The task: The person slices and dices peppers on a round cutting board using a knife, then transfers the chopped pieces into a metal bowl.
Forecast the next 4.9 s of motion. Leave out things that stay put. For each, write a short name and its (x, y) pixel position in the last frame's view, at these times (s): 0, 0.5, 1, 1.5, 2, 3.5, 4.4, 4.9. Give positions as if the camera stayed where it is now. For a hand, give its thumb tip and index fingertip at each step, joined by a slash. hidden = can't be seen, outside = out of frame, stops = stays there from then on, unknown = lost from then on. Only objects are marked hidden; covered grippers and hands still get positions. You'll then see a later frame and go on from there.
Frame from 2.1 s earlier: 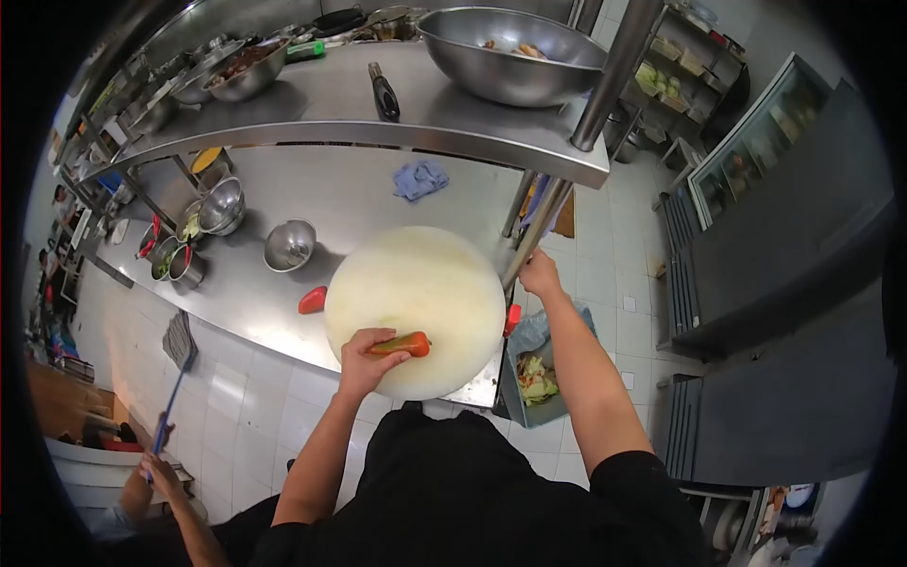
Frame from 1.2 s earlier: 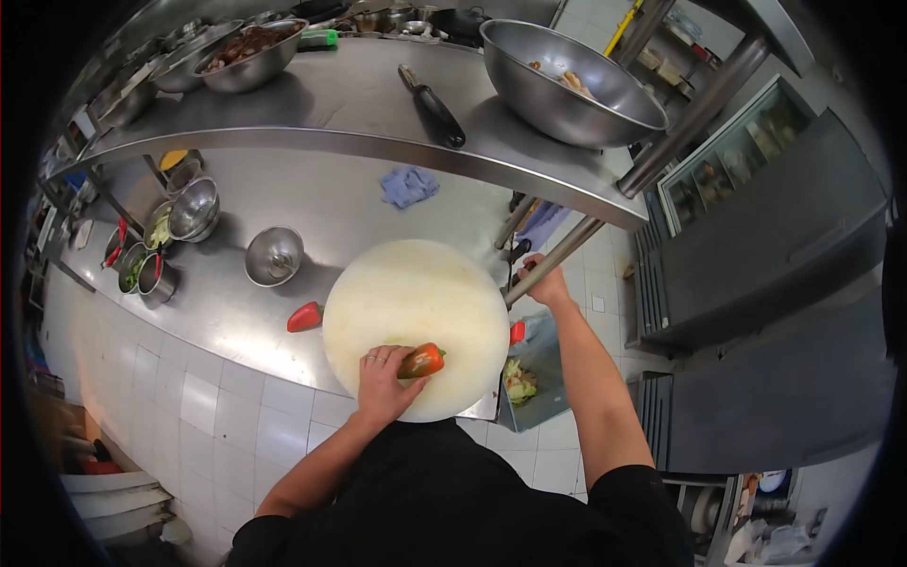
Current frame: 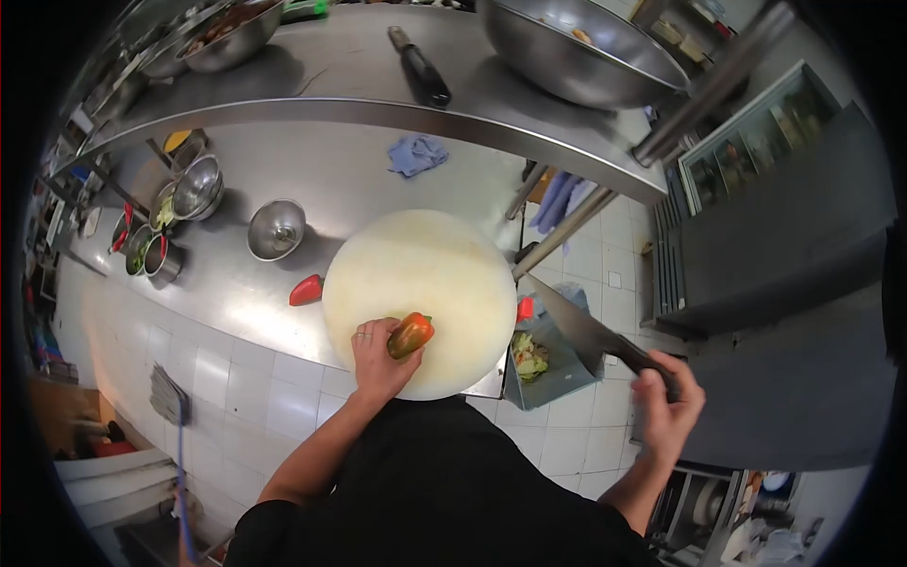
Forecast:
orange-green pepper: (410, 335) (412, 338) (412, 336) (408, 335) (408, 334) (418, 332) (421, 335) (413, 316)
chef's knife with brown handle: (595, 337) (453, 290) (453, 290) (453, 290) (453, 290) (471, 364) (426, 314) (501, 355)
knife with red handle: (526, 308) (526, 308) (584, 288) (621, 209) (569, 210) (531, 219) stops
pepper stem end: hidden hidden hidden hidden hidden hidden (440, 314) (504, 316)
left hand: (416, 347)/(399, 318) (419, 349)/(407, 320) (418, 347)/(403, 320) (416, 347)/(398, 319) (415, 345)/(397, 318) (421, 337)/(422, 310) stops
right hand: (646, 368)/(650, 350) (527, 344)/(530, 314) (576, 290)/(581, 275) (600, 208)/(605, 197) (563, 211)/(566, 199) (512, 408)/(507, 382) (462, 350)/(461, 341) (508, 379)/(513, 379)

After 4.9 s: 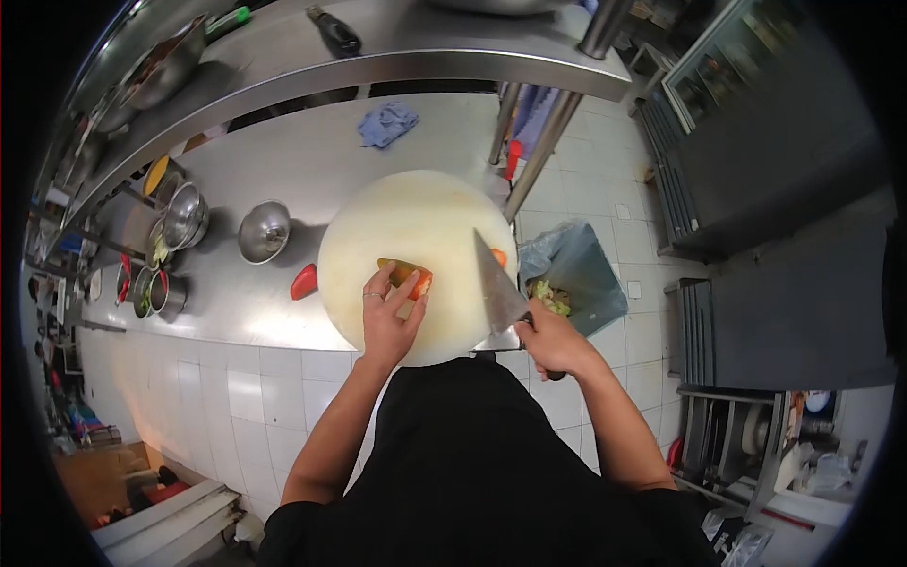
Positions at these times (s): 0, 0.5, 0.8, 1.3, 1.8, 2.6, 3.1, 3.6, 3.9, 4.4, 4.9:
orange-green pepper: (405, 278) (429, 271) (428, 269) (429, 269) (422, 271) (421, 274) (405, 269) (398, 267) (401, 268) (413, 267) (424, 265)
chef's knife with brown handle: (506, 301) (510, 300) (483, 318) (456, 263) (468, 303) (460, 323) (441, 317) (444, 322) (448, 325) (450, 332) (456, 332)
pepper stem end: (499, 258) (565, 287) hidden hidden hidden hidden hidden hidden hidden hidden hidden
pale pepper core: hidden hidden hidden hidden hidden hidden hidden (397, 291) (395, 290) (403, 305) (612, 259)
left hand: (416, 298)/(419, 270) (433, 290)/(424, 270) (435, 291)/(426, 270) (423, 293)/(423, 273) (428, 299)/(415, 274) (399, 276)/(394, 281) (377, 278)/(376, 275) (392, 284)/(380, 284) (404, 289)/(384, 290) (406, 303)/(402, 288) (446, 243)/(409, 196)
right hand: (515, 323)/(522, 323) (528, 335)/(529, 329) (505, 346)/(511, 337) (472, 279)/(482, 280) (486, 315)/(489, 312) (487, 344)/(486, 341) (466, 337)/(476, 342) (468, 338)/(474, 341) (473, 341)/(478, 344) (479, 345)/(481, 348) (487, 347)/(486, 353)

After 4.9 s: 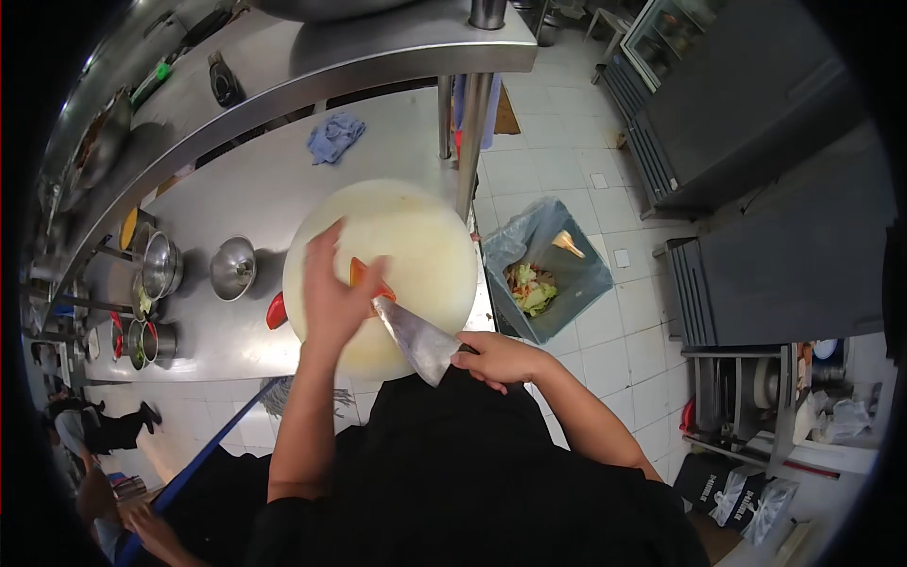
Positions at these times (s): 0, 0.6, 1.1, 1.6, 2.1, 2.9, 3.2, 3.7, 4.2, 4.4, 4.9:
orange-green pepper: (368, 283) (377, 264) (383, 298) (399, 301) stops
chef's knife with brown handle: (421, 342) (452, 305) (430, 264) (405, 275) (396, 277) (388, 278) (383, 278) (387, 280) (383, 291) stops
left hand: (385, 258)/(343, 217) (361, 276)/(357, 260) (379, 318)/(382, 287) (385, 276)/(385, 271) (383, 278)/(383, 274) (380, 289)/(378, 284) (377, 287)/(376, 282) (375, 284)/(374, 282) (373, 291)/(371, 284) stops
right hand: (451, 354)/(453, 358) (484, 327)/(495, 319) (474, 297)/(475, 281) (448, 293)/(446, 281) (435, 286)/(440, 279) (416, 291)/(424, 280) (411, 292)/(422, 280) (415, 291)/(427, 279) (416, 311)/(425, 291) (418, 305)/(435, 292) (416, 310)/(436, 297)

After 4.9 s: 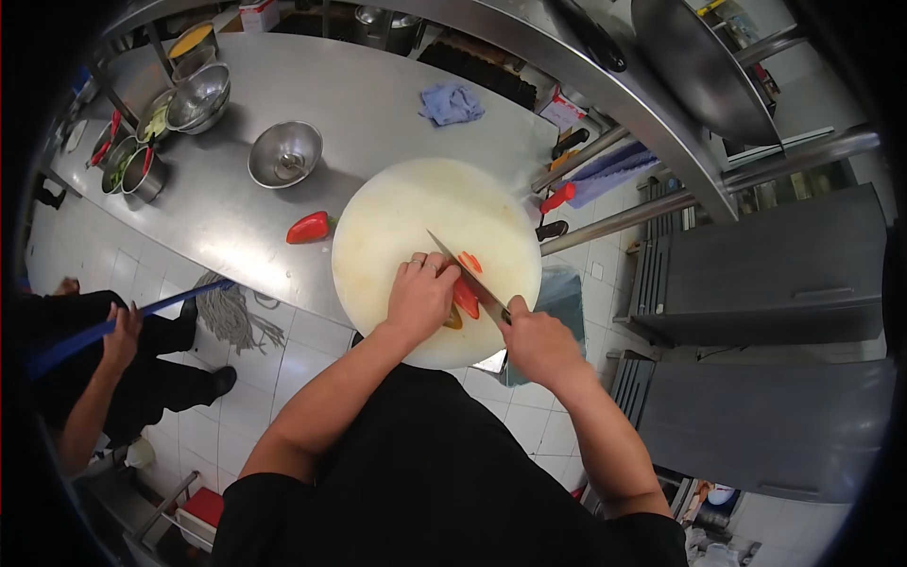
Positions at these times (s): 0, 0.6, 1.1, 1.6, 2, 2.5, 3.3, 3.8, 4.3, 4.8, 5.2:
chef's knife with brown handle: (480, 291) (479, 292) (477, 295) (476, 295) (473, 295) (478, 306) (470, 303) (465, 300) (459, 297) (457, 295) (459, 303)
left hand: (447, 282)/(451, 272) (444, 279)/(448, 271) (442, 279)/(447, 273) (444, 276)/(447, 273) (434, 285)/(441, 277) (432, 285)/(440, 275) (428, 287)/(434, 276) (426, 291)/(434, 279) (423, 290)/(430, 280) (425, 290)/(430, 282) (421, 296)/(425, 289)
right hand: (503, 320)/(521, 318) (505, 323)/(519, 320) (505, 325)/(521, 321) (504, 325)/(521, 324) (497, 326)/(514, 321) (503, 336)/(520, 331) (497, 334)/(515, 329) (494, 330)/(510, 323) (493, 327)/(508, 320) (491, 327)/(506, 319) (493, 337)/(507, 326)

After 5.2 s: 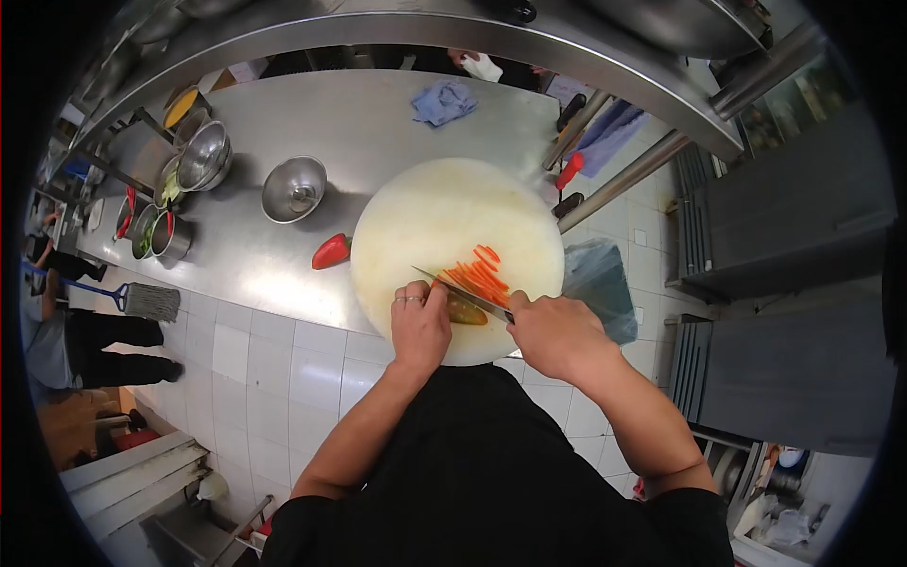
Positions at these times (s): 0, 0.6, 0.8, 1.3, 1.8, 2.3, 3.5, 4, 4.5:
chef's knife with brown handle: (473, 298) (467, 300) (469, 302) (466, 299) (464, 304) (459, 307) (458, 312) (455, 311) (453, 317)
left hand: (440, 297)/(443, 289) (440, 301)/(441, 292) (440, 301)/(442, 292) (438, 305)/(438, 298) (438, 306)/(438, 298) (436, 309)/(438, 301) (434, 313)/(432, 307) (431, 315)/(432, 310) (429, 319)/(430, 312)
right hand: (513, 326)/(527, 313) (507, 328)/(522, 316) (506, 327)/(523, 315) (507, 321)/(524, 312) (510, 328)/(521, 317) (498, 330)/(516, 318) (493, 330)/(510, 315) (493, 330)/(509, 316) (490, 336)/(506, 321)

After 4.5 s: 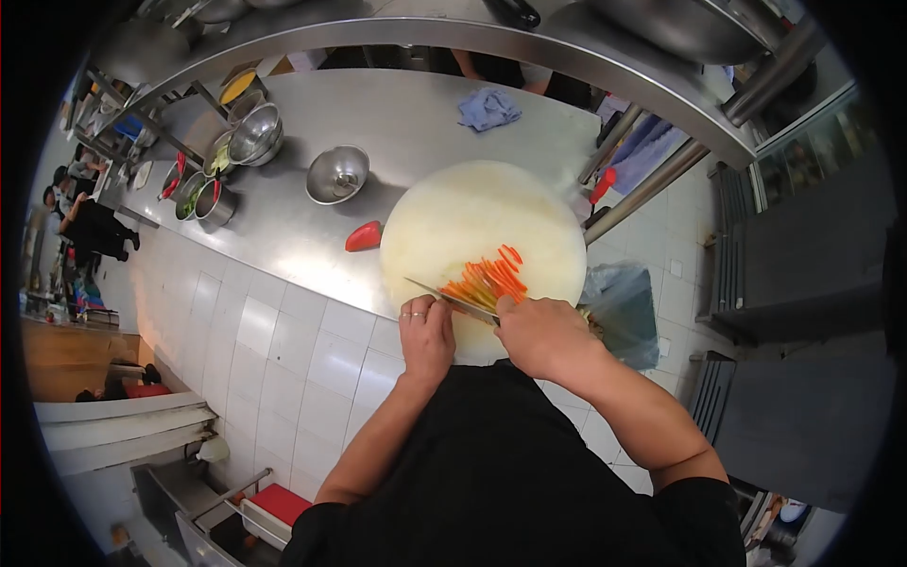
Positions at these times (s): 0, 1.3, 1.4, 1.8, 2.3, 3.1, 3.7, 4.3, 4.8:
orange-green pepper: (479, 288) (490, 280) (490, 280) (494, 300) (489, 297) (488, 291) (489, 294) (482, 296) (481, 290)
chef's knife with brown handle: (466, 306) (504, 340) (536, 346) (540, 336) (545, 334) (521, 303) (499, 305) (497, 310) (485, 310)
left hand: (446, 308)/(447, 301) (493, 221)/(501, 191) (511, 228)/(518, 202) (478, 332)/(503, 283) (490, 326)/(504, 258) (492, 299)/(497, 268) (488, 289)/(491, 283) (487, 288)/(488, 282) (478, 285)/(480, 277)
right hand: (499, 329)/(517, 317) (502, 392)/(525, 394) (521, 397)/(538, 403) (526, 396)/(546, 398) (538, 396)/(557, 390) (515, 357)/(540, 342) (504, 349)/(523, 356) (501, 344)/(524, 352) (487, 355)/(509, 363)

